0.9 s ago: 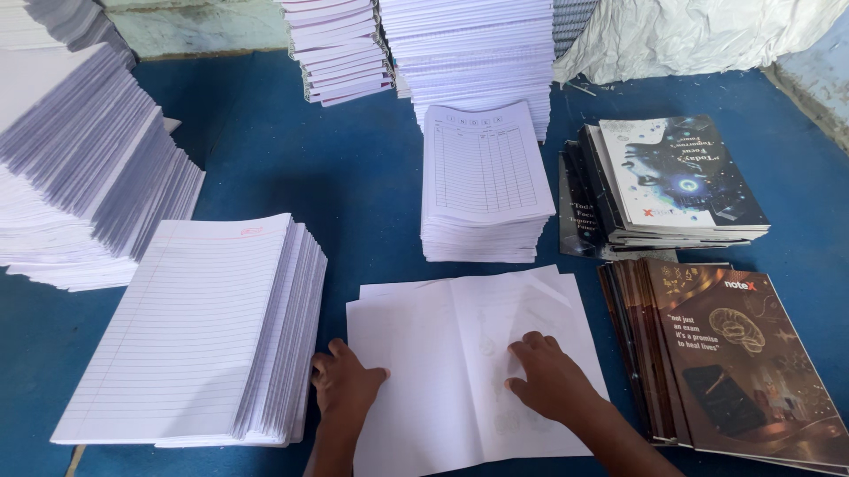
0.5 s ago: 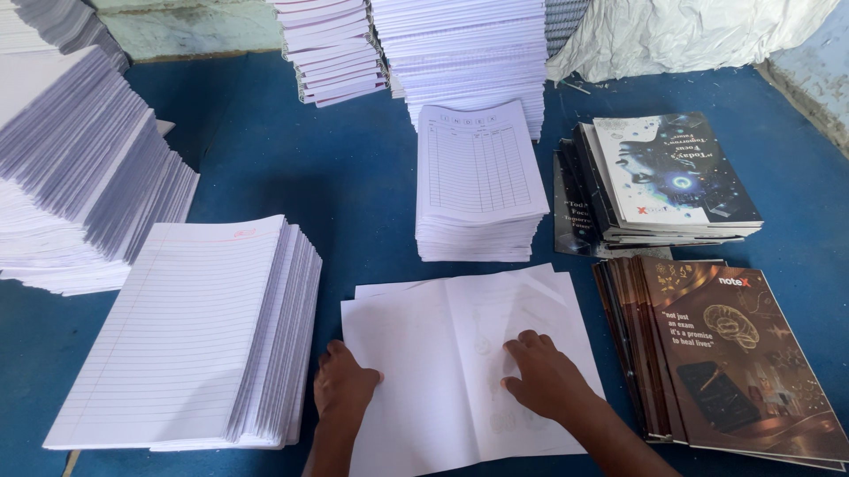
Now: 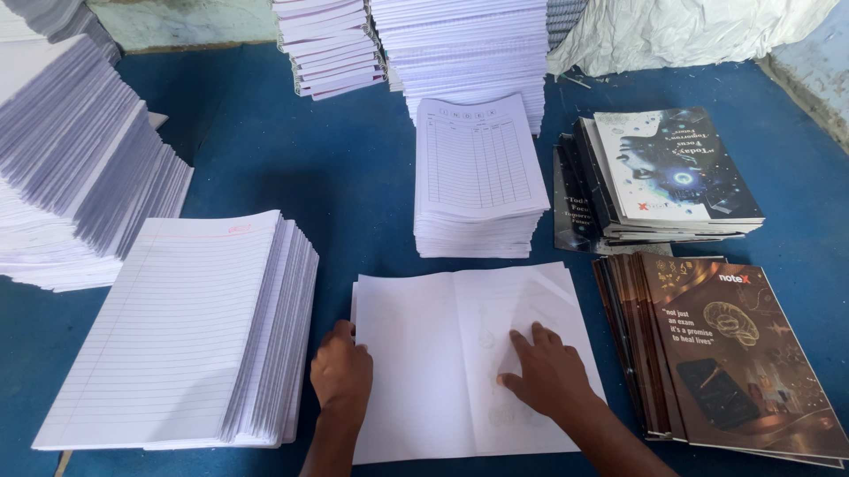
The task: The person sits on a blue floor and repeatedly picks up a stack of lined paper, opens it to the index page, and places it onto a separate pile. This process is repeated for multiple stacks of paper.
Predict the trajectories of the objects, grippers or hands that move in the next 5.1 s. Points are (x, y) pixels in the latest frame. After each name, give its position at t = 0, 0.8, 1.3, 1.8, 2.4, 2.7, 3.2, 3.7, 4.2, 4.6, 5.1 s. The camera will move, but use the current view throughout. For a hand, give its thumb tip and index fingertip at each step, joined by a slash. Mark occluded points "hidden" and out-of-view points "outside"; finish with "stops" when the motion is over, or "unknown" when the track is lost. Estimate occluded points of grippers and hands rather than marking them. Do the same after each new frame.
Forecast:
left hand: (357, 347)/(346, 332) (371, 349)/(344, 337) (372, 355)/(351, 341) (372, 345)/(354, 340) (368, 341)/(357, 338) (366, 341)/(353, 333) (369, 343)/(356, 341) (376, 330)/(346, 326) (375, 332)/(355, 315) (372, 336)/(358, 334) (375, 338)/(364, 339)
right hand: (503, 381)/(517, 331) (503, 383)/(526, 336) (503, 383)/(525, 335) (504, 382)/(526, 336) (494, 360)/(517, 320) (462, 348)/(482, 309) (354, 317)/(376, 263) (284, 310)/(322, 261) (221, 337)/(286, 284) (219, 348)/(273, 288) (229, 319)/(255, 326)

